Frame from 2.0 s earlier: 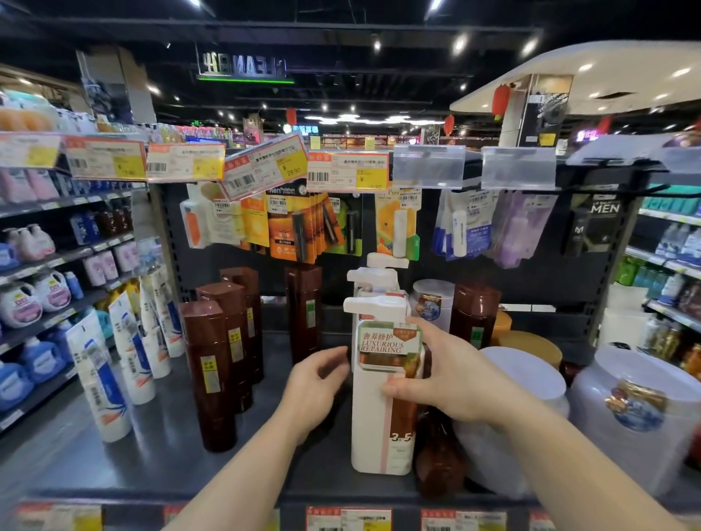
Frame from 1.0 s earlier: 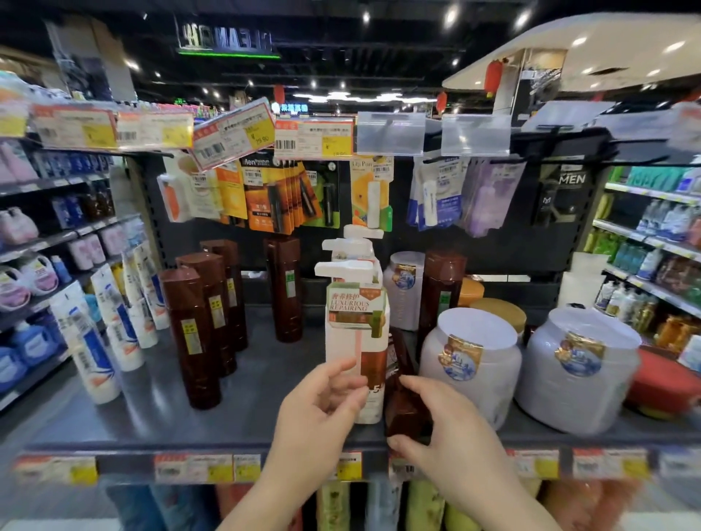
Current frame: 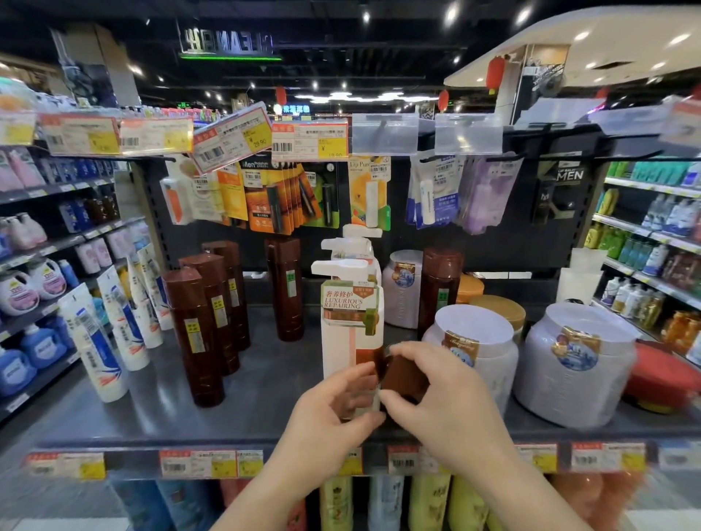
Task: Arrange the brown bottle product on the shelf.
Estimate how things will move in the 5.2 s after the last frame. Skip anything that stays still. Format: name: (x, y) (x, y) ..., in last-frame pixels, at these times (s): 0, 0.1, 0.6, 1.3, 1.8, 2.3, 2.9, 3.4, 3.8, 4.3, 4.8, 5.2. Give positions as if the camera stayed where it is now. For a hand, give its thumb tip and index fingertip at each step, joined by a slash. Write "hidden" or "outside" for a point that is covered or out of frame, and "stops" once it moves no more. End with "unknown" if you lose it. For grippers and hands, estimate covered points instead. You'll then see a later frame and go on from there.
brown bottle with green sticker: (403, 378) (404, 365) (387, 349) (263, 331) (266, 323) (277, 301) (279, 301) (268, 273) stops
brown bottle with green sticker: (439, 296) (439, 296) (439, 296) (439, 296) (439, 296) (439, 296) (439, 296) (437, 298) (434, 293) (419, 281) (349, 382) (251, 332)
left hand: (378, 418)/(375, 366) (381, 413)/(375, 360) (374, 403)/(357, 344) (288, 350)/(277, 320) (290, 355)/(263, 331) (296, 336)/(268, 314) (297, 336)/(266, 314) (299, 326)/(251, 297) (315, 288)/(280, 262) (324, 291)/(298, 269) (284, 304)/(286, 288) (298, 363)/(251, 318)
right hand: (379, 395)/(380, 349) (378, 372)/(381, 332) (367, 278)/(373, 265) (243, 289)/(256, 250) (293, 245)/(314, 223) (379, 262)/(378, 239) (446, 251)/(441, 225) (432, 262)/(431, 235) (421, 278)/(434, 234) (408, 262)/(412, 218) (358, 345)/(330, 290) (242, 306)/(267, 257)

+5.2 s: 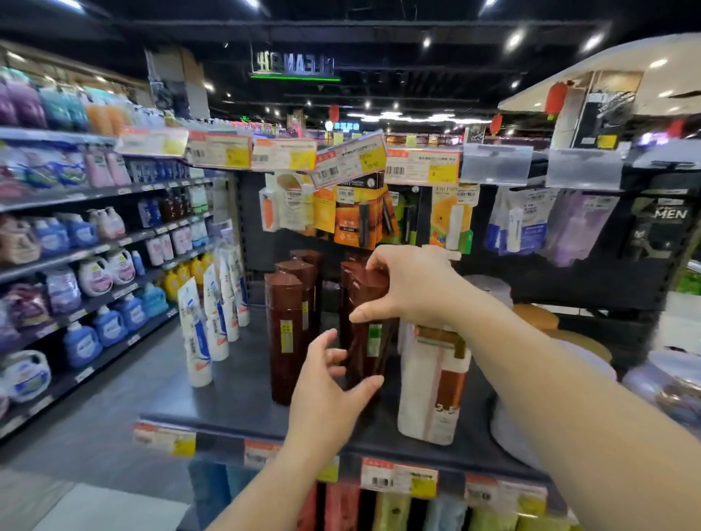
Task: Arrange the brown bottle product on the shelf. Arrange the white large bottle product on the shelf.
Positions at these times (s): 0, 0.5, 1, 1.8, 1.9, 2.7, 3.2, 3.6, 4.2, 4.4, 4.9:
brown bottle with green sticker: (368, 342) (351, 333) (353, 333) (355, 329) (355, 328) (355, 327) (358, 307) stops
left hand: (383, 376)/(338, 326) (363, 369)/(335, 341) (366, 366)/(335, 338) (369, 366)/(342, 339) (369, 374)/(343, 340) (369, 375)/(343, 340) (369, 365)/(336, 321) (439, 336)/(407, 289) outside outside outside
right hand: (345, 315)/(364, 271) (380, 321)/(384, 260) (423, 354)/(413, 271) (351, 309)/(367, 242) (344, 312)/(358, 252) (357, 300)/(355, 259) (355, 297)/(357, 251) (430, 305)/(438, 257) outside outside outside

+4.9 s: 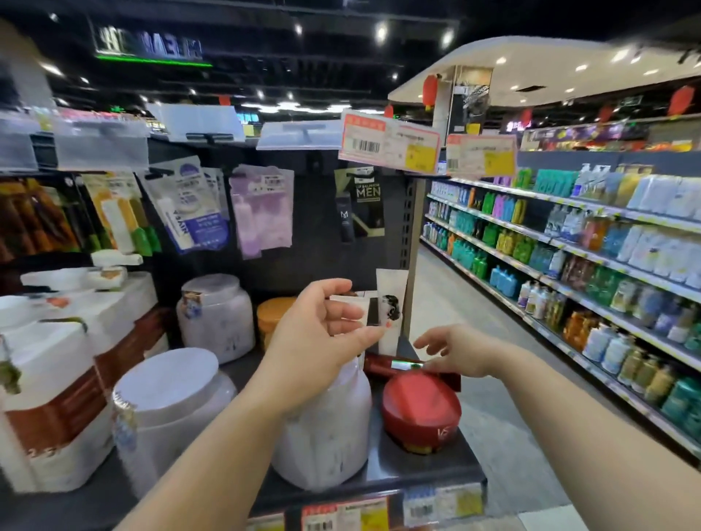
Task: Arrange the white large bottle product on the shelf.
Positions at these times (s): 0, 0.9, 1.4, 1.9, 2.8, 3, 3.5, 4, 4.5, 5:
brown bottle with green sticker: (411, 370) (412, 371) (424, 311) (153, 315) outside outside outside outside outside outside
left hand: (387, 337)/(356, 284) (386, 346)/(354, 287) (374, 319)/(346, 281) (185, 307)/(181, 277) outside outside outside outside outside outside
right hand: (422, 367)/(414, 344) (410, 377)/(404, 362) (423, 321)/(426, 296) (206, 348)/(224, 297) outside outside outside outside outside outside

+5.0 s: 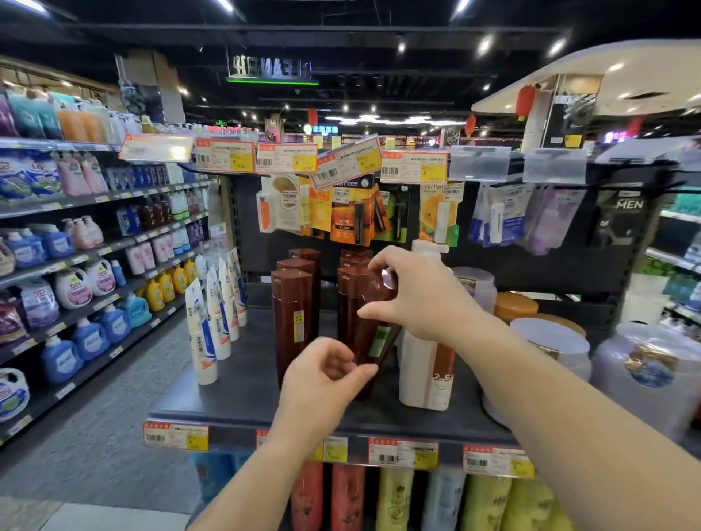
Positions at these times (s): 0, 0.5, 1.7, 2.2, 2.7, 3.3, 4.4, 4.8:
brown bottle with green sticker: (375, 332) (350, 347) (355, 343) stops
brown bottle with yellow sticker: (292, 327) (292, 327) (295, 329) (302, 340) stops
brown bottle with yellow sticker: (307, 290) (307, 290) (307, 290) (307, 290) (307, 290) (298, 281) (303, 279) (307, 275)
left hand: (374, 369)/(356, 353) (356, 378)/(336, 349) (313, 370)/(289, 344) (319, 381)/(297, 352) (269, 337)/(269, 329) (302, 350)/(296, 329) (296, 355)/(294, 331) (282, 320)/(276, 307)
right hand: (353, 305)/(364, 262) (336, 350)/(356, 303) (341, 383)/(357, 350) (341, 385)/(355, 353) (354, 384)/(376, 376) (276, 427)/(277, 389) (276, 428)/(279, 381) (273, 431)/(275, 387)

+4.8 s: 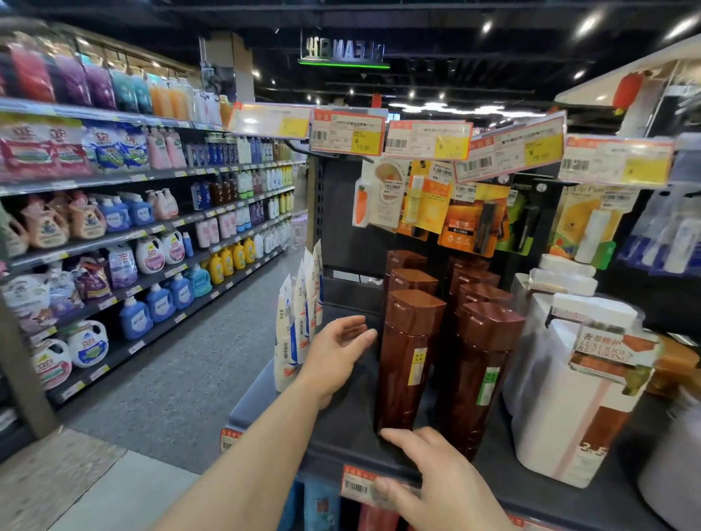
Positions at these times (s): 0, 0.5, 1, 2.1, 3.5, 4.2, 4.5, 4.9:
brown bottle with yellow sticker: (401, 268) (401, 268) (401, 260) (414, 266) (417, 275) stops
large white pump bottle: (580, 392) (580, 392) (580, 392) (580, 392) (580, 392) (580, 392) (598, 398) (570, 393)
left hand: (373, 332)/(364, 315) (368, 332)/(362, 314) (432, 320)/(417, 279) (432, 325)/(412, 272) (416, 356)/(412, 320) (489, 336)/(436, 279) (629, 436)/(566, 358) (620, 433)/(541, 381)
right hand: (370, 478)/(369, 417) (380, 377)/(379, 346) (391, 260)/(382, 239) (412, 266)/(395, 247) (443, 260)/(438, 239) (635, 381)/(613, 290) (638, 390)/(610, 296) (602, 382)/(583, 320)

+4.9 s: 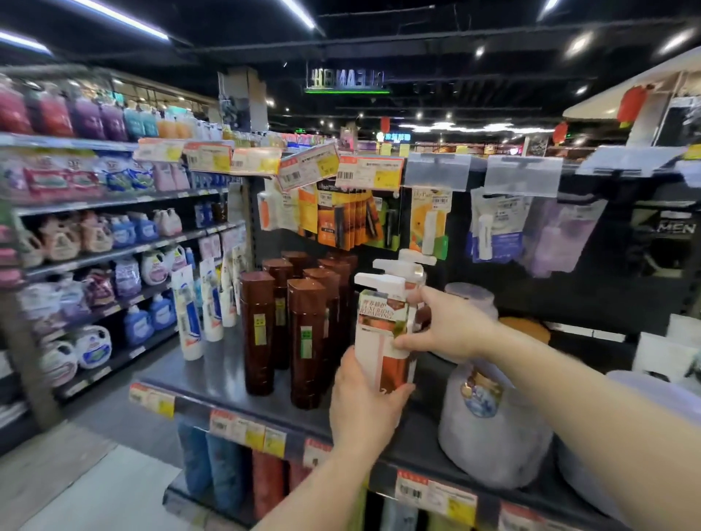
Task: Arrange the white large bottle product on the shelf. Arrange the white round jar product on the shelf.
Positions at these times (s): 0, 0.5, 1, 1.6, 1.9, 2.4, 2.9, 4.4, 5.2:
large white pump bottle: (380, 353) (366, 352) stops
large white pump bottle: (405, 296) (405, 296) (408, 326) (393, 322) (392, 322) stops
large white pump bottle: (416, 268) (416, 268) (416, 268) (416, 268) (416, 268) (411, 301) (407, 302) (418, 294) (418, 294)
white round jar: (495, 425) (495, 425) (495, 425) (495, 425) (495, 425) (495, 425) (495, 425) (458, 358) (455, 351)
left hand: (413, 384)/(366, 345) (402, 386)/(350, 348) (465, 388)/(421, 335) (488, 404)/(435, 342) (490, 392)/(442, 335) (484, 379)/(432, 328) (488, 390)/(432, 333) (478, 375)/(424, 317) (468, 374)/(421, 321)
right hand: (390, 340)/(401, 297) (375, 343)/(381, 298) (424, 311)/(417, 269) (397, 309)/(400, 280) (399, 309)/(399, 280) (418, 286)/(410, 276) (412, 283)/(407, 275) (467, 344)/(456, 301) (484, 317)/(469, 289)

